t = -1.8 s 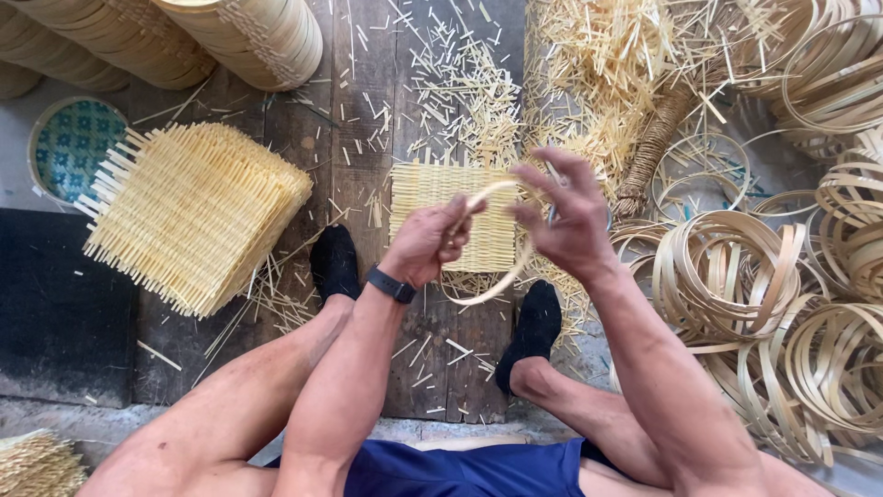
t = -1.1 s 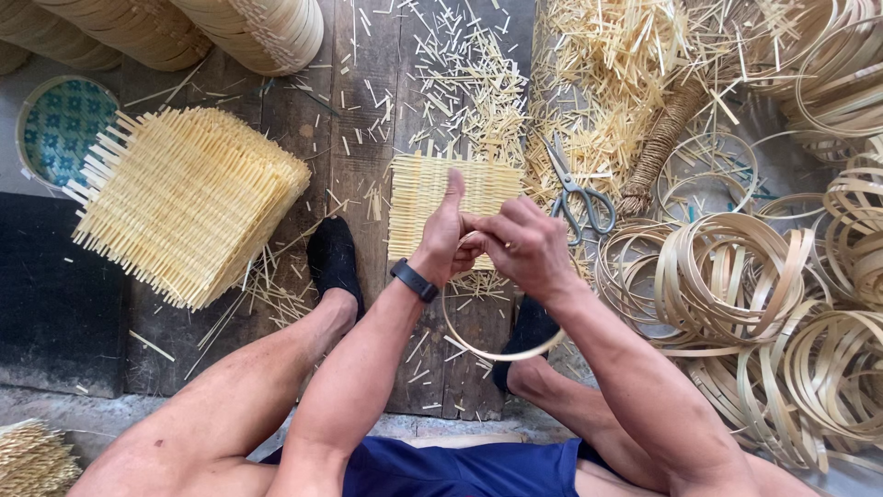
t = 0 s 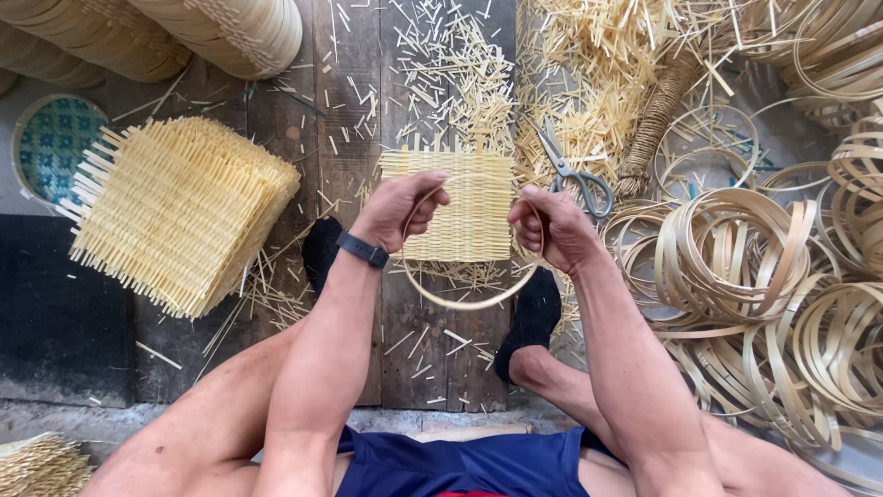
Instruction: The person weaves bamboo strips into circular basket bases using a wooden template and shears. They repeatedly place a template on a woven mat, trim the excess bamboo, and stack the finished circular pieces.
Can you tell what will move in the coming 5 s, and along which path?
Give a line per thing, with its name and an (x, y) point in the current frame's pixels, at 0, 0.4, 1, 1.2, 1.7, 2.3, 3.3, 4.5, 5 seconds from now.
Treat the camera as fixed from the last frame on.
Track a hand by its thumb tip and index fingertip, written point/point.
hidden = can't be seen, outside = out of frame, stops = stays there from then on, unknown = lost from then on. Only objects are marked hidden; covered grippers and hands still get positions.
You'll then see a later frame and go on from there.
thin bamboo hoop: (472, 242) (469, 249) (460, 207) (462, 183) (449, 176) (452, 202) stops
left hand: (435, 178)/(434, 197) (444, 181)/(429, 199) (401, 184)/(398, 175) (393, 181)/(408, 184) (372, 169)/(385, 187) (404, 199)/(398, 185) (401, 200)/(393, 193) (452, 146)/(453, 147) (447, 150)/(447, 150)
right hand: (523, 189)/(515, 218) (506, 188)/(523, 220) (513, 190)/(517, 183) (523, 176)/(524, 172) (527, 176)/(503, 203) (503, 199)/(505, 195) (498, 201)/(499, 196) (451, 243)/(448, 263) (466, 149)/(464, 152)

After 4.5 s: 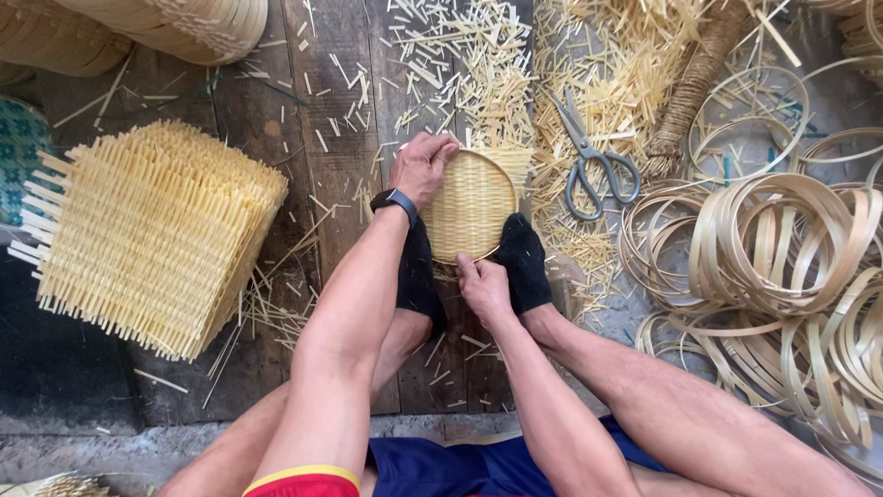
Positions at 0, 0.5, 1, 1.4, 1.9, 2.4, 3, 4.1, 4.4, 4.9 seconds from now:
thin bamboo hoop: (464, 206) (461, 210) (458, 209) (462, 214) (506, 219) (479, 243) (477, 241) (477, 239) (476, 236) (472, 231)
woven bamboo mat: (466, 204) (461, 211) (458, 210) (462, 214) (510, 211) (478, 242) (476, 241) (477, 240) (475, 238) (471, 232)
round wooden template: hidden hidden hidden hidden (498, 226) (479, 241) (477, 240) (477, 239) (476, 236) (472, 231)
gray metal shears: (590, 157) (590, 157) (590, 157) (590, 157) (590, 157) (579, 179) (576, 246) (541, 219) (541, 216) (533, 212)
left hand: (454, 148)/(454, 148) (447, 150)/(447, 148) (410, 157)/(402, 159) (414, 177)/(399, 173) (477, 232)/(483, 217) (492, 260)/(458, 210) (499, 266)/(491, 204) (487, 278)/(486, 207) (485, 277)/(489, 208) (492, 268)/(476, 203)
right hand: (459, 255)/(457, 275) (469, 149)/(467, 152) (428, 148)/(447, 150) (446, 135)/(464, 151) (677, 257)/(680, 250) (583, 222)/(607, 201) (566, 269)/(584, 270) (569, 224)/(576, 224) (553, 229)/(575, 216) (545, 231)/(574, 213)

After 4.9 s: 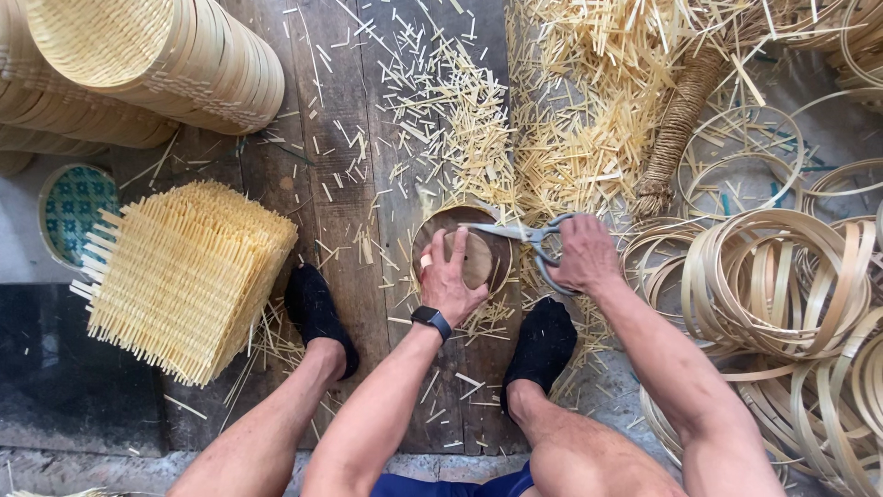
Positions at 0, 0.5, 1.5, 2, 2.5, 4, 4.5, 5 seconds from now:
gray metal shears: (533, 236) (541, 225) (538, 244) (542, 237) (536, 234) (521, 232) (526, 237) (516, 231)
left hand: (483, 290)/(465, 227) (484, 287)/(468, 226) (480, 296)/(483, 237) (488, 292)/(465, 227) (477, 284)/(462, 229) (466, 296)/(475, 239) (471, 298)/(470, 239) (454, 298)/(489, 290)
right hand: (545, 255)/(573, 237) (546, 251)/(579, 231) (563, 257)/(574, 250) (561, 243)/(575, 234) (555, 242)/(572, 235) (553, 237)/(565, 233) (547, 242)/(564, 239) (538, 246)/(559, 235)

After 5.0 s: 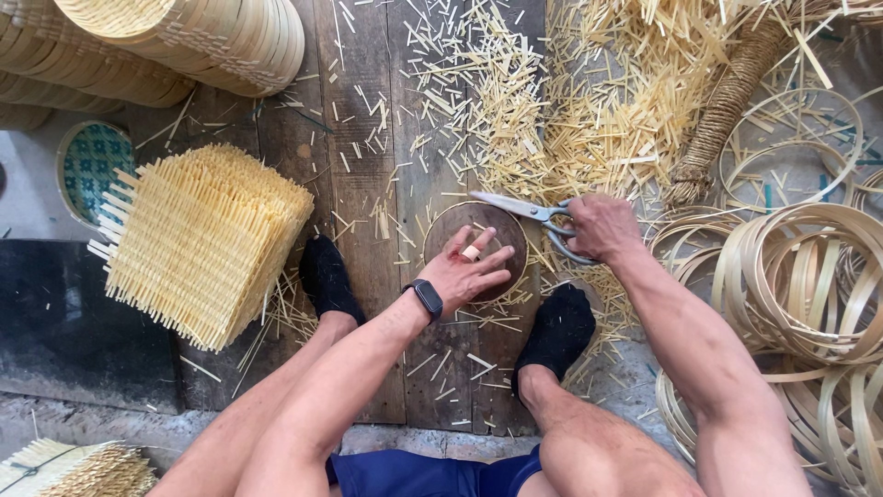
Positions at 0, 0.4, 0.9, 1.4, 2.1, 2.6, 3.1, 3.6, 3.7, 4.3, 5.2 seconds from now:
thin bamboo hoop: (476, 251) (481, 250) (490, 256) (491, 258) (486, 249) (490, 249) (456, 230) (467, 228) (473, 229) outside outside
woven bamboo mat: hidden hidden hidden hidden hidden hidden (456, 230) (467, 229) (473, 229) outside (114, 5)
round wooden template: (476, 251) (479, 252) (487, 258) (491, 258) (486, 249) (496, 251) (543, 251) (567, 253) (567, 256) (569, 265) (481, 239)
gray metal shears: (541, 214) (599, 187) (606, 191) stops
woven bamboo mat: (190, 253) (190, 253) (190, 253) (190, 253) (190, 253) (190, 253) (190, 253) (190, 253) (190, 253) (190, 253) (166, 277)
left hand: (471, 280)/(508, 274) (473, 205)/(462, 181) (489, 206)/(486, 200) (444, 245)/(440, 242) (458, 278)/(463, 276) (466, 247)/(463, 225) (402, 226)/(416, 218) (440, 278)/(455, 266) (442, 278)/(461, 267) (141, 12)/(155, 18) (266, 295)/(194, 250)
right hand: (561, 231)/(585, 221) (603, 227)/(629, 191) (530, 242)/(534, 245) (535, 264)/(538, 272) (525, 271)/(529, 274) (485, 281)/(520, 223) (578, 255)/(555, 221) (597, 262)/(577, 228) (599, 263)/(582, 228) (598, 276)/(582, 246) (505, 244)/(497, 234)

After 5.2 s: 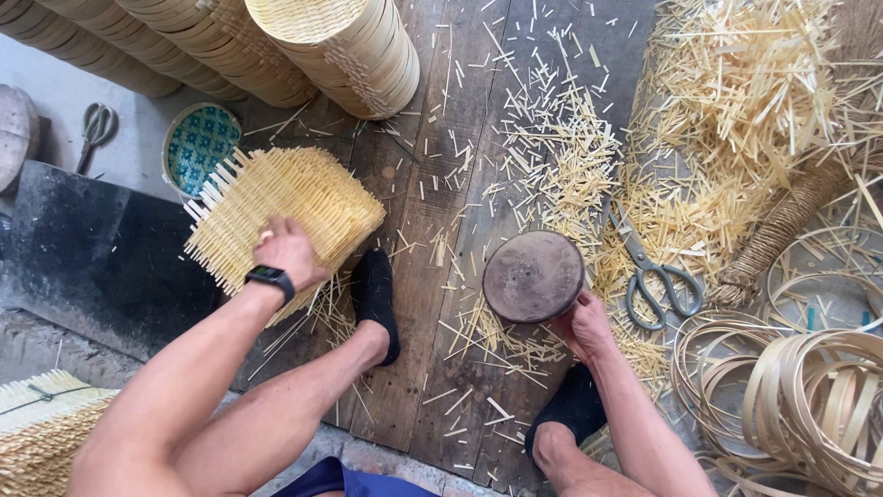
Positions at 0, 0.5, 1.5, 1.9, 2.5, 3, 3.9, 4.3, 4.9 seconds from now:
woven bamboo mat: (269, 232) (292, 204) (535, 268) (544, 270) stops
thin bamboo hoop: hidden hidden hidden outside outside (658, 263) (585, 312) (577, 327) (602, 287)
left hand: (332, 274)/(287, 218) (324, 210)/(315, 226) (487, 262)/(474, 245) (479, 248)/(448, 224) (458, 236)/(433, 212) (579, 213)/(602, 222) (542, 241)/(551, 266) (562, 258)/(539, 274) (594, 327)/(592, 297)
right hand: (557, 286)/(549, 276) (571, 312)/(557, 318) (586, 286)/(595, 277) outside outside (734, 310)/(716, 304) (657, 278)/(649, 307) (632, 277)/(644, 312) (686, 275)/(658, 287)

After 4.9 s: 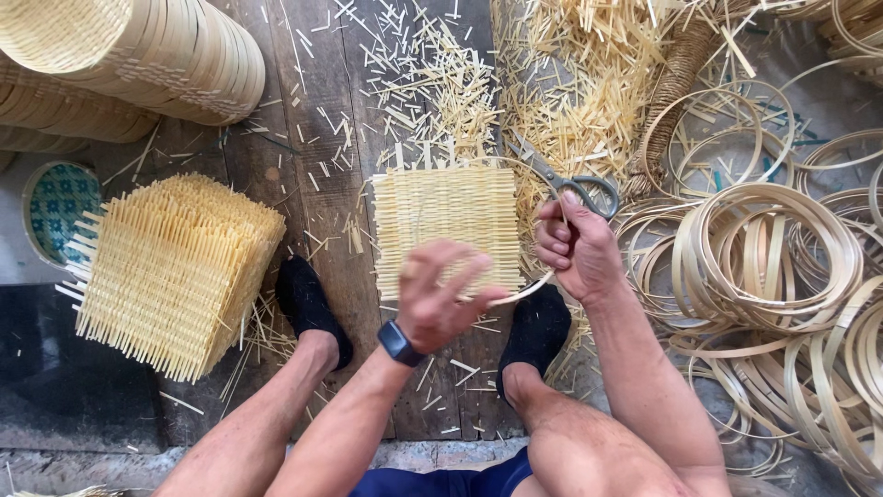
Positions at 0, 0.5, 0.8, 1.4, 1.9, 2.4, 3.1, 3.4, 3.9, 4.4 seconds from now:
thin bamboo hoop: (497, 231) (479, 261) (472, 239) (462, 241) (458, 229) (451, 226) (451, 233) (450, 232) (455, 231) (460, 230)
left hand: (492, 278)/(480, 248) (429, 208)/(422, 231) (399, 197)/(416, 216) (378, 208)/(401, 217) (401, 233)/(395, 225) (398, 228)/(394, 217) (398, 240)/(391, 231) (398, 240)/(391, 231) (405, 202)/(399, 200) (444, 172)/(444, 174)
right hand: (568, 191)/(546, 212) (521, 197)/(543, 230) (542, 195)/(535, 229) (535, 229)/(526, 225) (511, 220)/(515, 211) (507, 216)/(509, 212) (505, 219)/(508, 214) (503, 220)/(506, 212) (486, 245)/(489, 264) (456, 278)/(453, 298)

